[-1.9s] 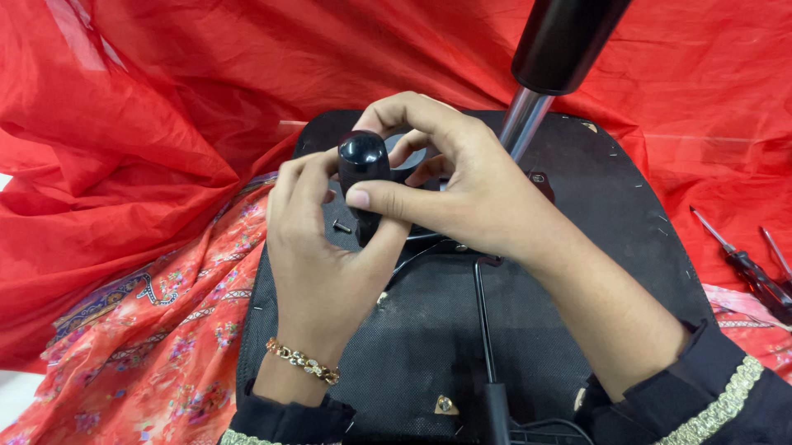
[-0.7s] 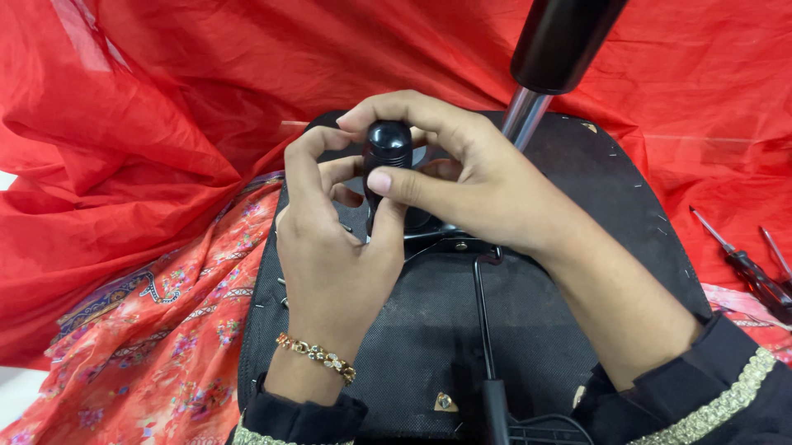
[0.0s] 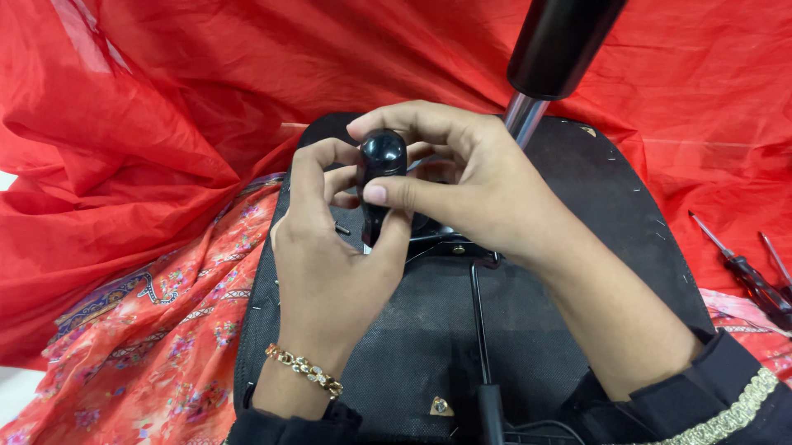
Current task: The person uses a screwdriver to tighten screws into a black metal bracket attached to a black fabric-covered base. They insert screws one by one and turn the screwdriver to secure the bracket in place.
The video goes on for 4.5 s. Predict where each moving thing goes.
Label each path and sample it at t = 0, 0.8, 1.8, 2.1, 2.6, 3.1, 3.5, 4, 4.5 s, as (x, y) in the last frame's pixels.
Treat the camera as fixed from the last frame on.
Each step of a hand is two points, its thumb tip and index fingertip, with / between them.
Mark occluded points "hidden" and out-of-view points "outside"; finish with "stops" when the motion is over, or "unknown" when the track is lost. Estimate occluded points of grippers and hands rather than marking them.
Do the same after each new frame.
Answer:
large black-handled screwdriver: (381, 176) (385, 178) (379, 177) (378, 180) (380, 168) (369, 193) (376, 182) (373, 181) (359, 191)
left hand: (400, 194)/(353, 148) (395, 193)/(361, 157) (408, 184)/(376, 170) (411, 183)/(373, 154) (399, 185)/(365, 156) (410, 193)/(358, 168) (396, 204)/(352, 164) (392, 197)/(364, 153) (375, 211)/(358, 173)
right hand: (376, 195)/(363, 133) (354, 203)/(368, 157) (359, 199)/(349, 122) (366, 177)/(356, 129) (368, 154)/(368, 99) (351, 173)/(348, 130) (326, 199)/(360, 126) (335, 206)/(339, 143) (316, 217)/(374, 152)

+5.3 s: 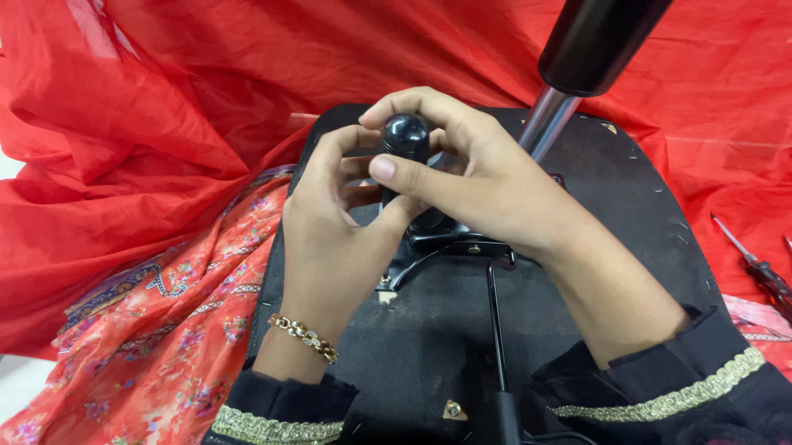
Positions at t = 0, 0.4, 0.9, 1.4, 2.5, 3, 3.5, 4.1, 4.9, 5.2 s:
large black-handled screwdriver: (397, 179) (394, 190) (397, 193) (398, 195) (384, 190) (379, 195) (398, 185) (372, 200) (365, 200) (376, 198)
left hand: (423, 187)/(382, 135) (408, 189)/(392, 145) (412, 190)/(386, 152) (419, 258)/(387, 210) (379, 282)/(375, 235) (388, 282)/(380, 253) (382, 275)/(387, 254) (412, 237)/(368, 190) (390, 218)/(351, 178) (391, 224)/(369, 210)
right hand: (372, 172)/(363, 129) (387, 172)/(369, 120) (370, 178)/(405, 136) (364, 165)/(406, 112) (367, 153)/(361, 106) (368, 165)/(352, 112) (364, 148)/(401, 101) (343, 155)/(339, 119) (339, 179)/(344, 115) (320, 177)/(393, 133)

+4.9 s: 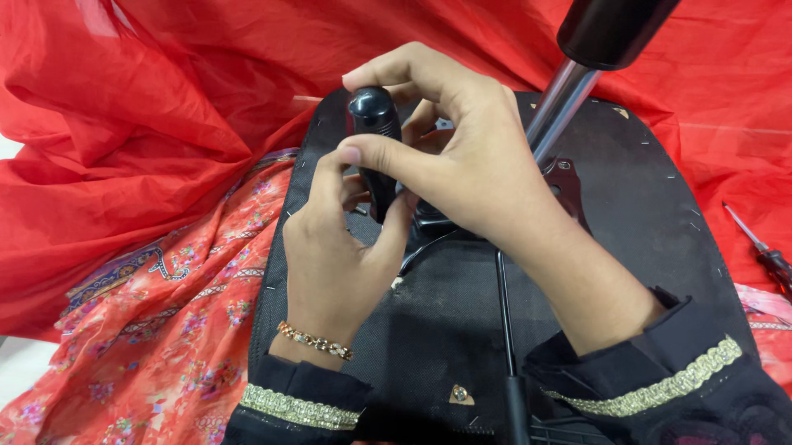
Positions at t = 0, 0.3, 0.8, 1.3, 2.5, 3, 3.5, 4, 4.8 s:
large black-handled screwdriver: (379, 177) (390, 175) (370, 176) (382, 165) (390, 181) (405, 170) (394, 166) (402, 176) (412, 185)
left hand: (404, 196)/(364, 153) (404, 203)/(382, 188) (394, 193)/(371, 161) (395, 192)/(381, 166) (416, 184)/(392, 171) (421, 194)/(388, 169) (415, 190)/(383, 170) (421, 232)/(391, 196) (393, 274)/(393, 257)
right hand: (352, 153)/(358, 85) (333, 151)/(409, 105) (344, 162)/(339, 88) (334, 172)/(350, 90) (376, 163)/(354, 110) (364, 162)/(393, 104) (349, 168)/(371, 118) (380, 158)/(367, 88) (398, 143)/(377, 81)

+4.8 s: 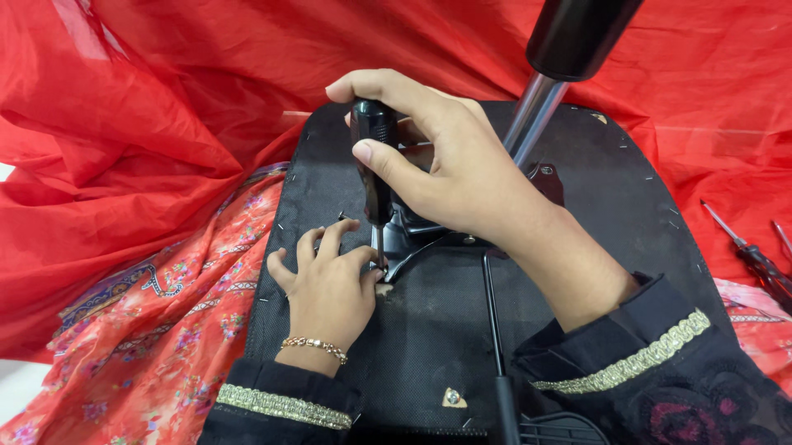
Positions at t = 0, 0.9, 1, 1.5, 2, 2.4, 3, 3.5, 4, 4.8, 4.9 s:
large black-handled screwdriver: (376, 188) (527, 207) (530, 224) (557, 261) (580, 264) (674, 244) outside outside outside outside outside
silver screw: hidden (314, 316) (314, 316) (320, 316) (312, 318) (391, 280) (654, 148) (594, 148) (597, 153) (601, 161) (595, 160)
left hand: (376, 277)/(375, 260) (259, 297)/(258, 270) (286, 307)/(284, 283) (325, 327)/(299, 301) (312, 324)/(287, 315) (396, 282)/(373, 279) (656, 142)/(666, 128) (601, 149)/(596, 142) (617, 156)/(622, 146) (609, 158)/(601, 150) (607, 160)/(597, 157)
right hand: (360, 149)/(336, 92) (567, 136)/(573, 128) (572, 150)/(570, 144) (576, 208)/(580, 192) (605, 212)/(601, 198) (723, 181)/(703, 172) outside outside outside outside outside

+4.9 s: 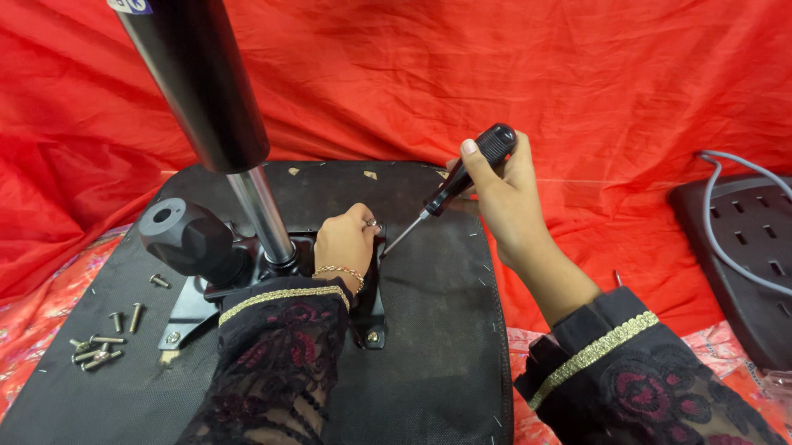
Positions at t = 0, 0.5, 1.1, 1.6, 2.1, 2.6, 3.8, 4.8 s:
large black-handled screwdriver: (452, 187) (451, 187) (450, 188) (446, 174) (435, 167) (420, 161) (394, 158) (383, 152)
left hand: (376, 226)/(370, 223) (358, 230)/(362, 217) (369, 228)/(379, 219) (380, 224)/(376, 215) stops
right hand: (470, 144)/(483, 145) (468, 146)/(482, 147) (463, 150)/(478, 147) (458, 133)/(478, 125) (446, 134)/(471, 117) (419, 142)/(438, 112) (376, 144)/(404, 94) (367, 149)/(377, 78)

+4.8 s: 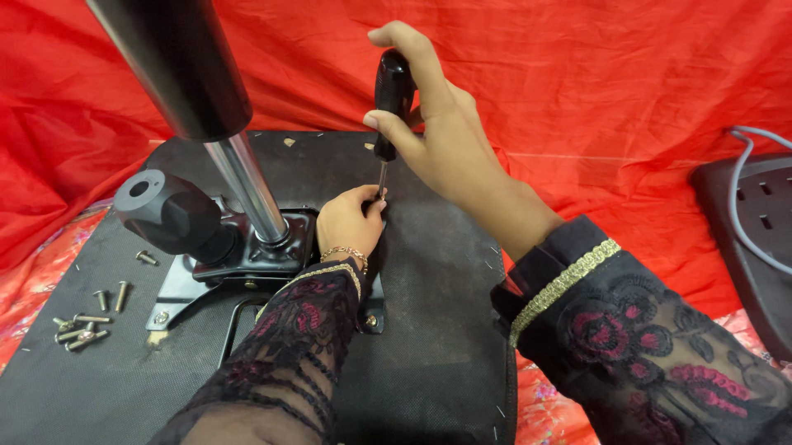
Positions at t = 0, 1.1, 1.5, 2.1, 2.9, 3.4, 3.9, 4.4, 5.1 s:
large black-handled screwdriver: (389, 124) (377, 129) (379, 129) (374, 129) (380, 129) (384, 130) (385, 130) (385, 131) (377, 130)
right hand: (370, 121)/(382, 34) (360, 110)/(351, 43) (376, 106)/(351, 38) (350, 116)/(344, 56) (371, 102)/(357, 41) (383, 102)/(361, 45) (381, 102)/(353, 47) (384, 100)/(352, 51) (349, 115)/(349, 46)

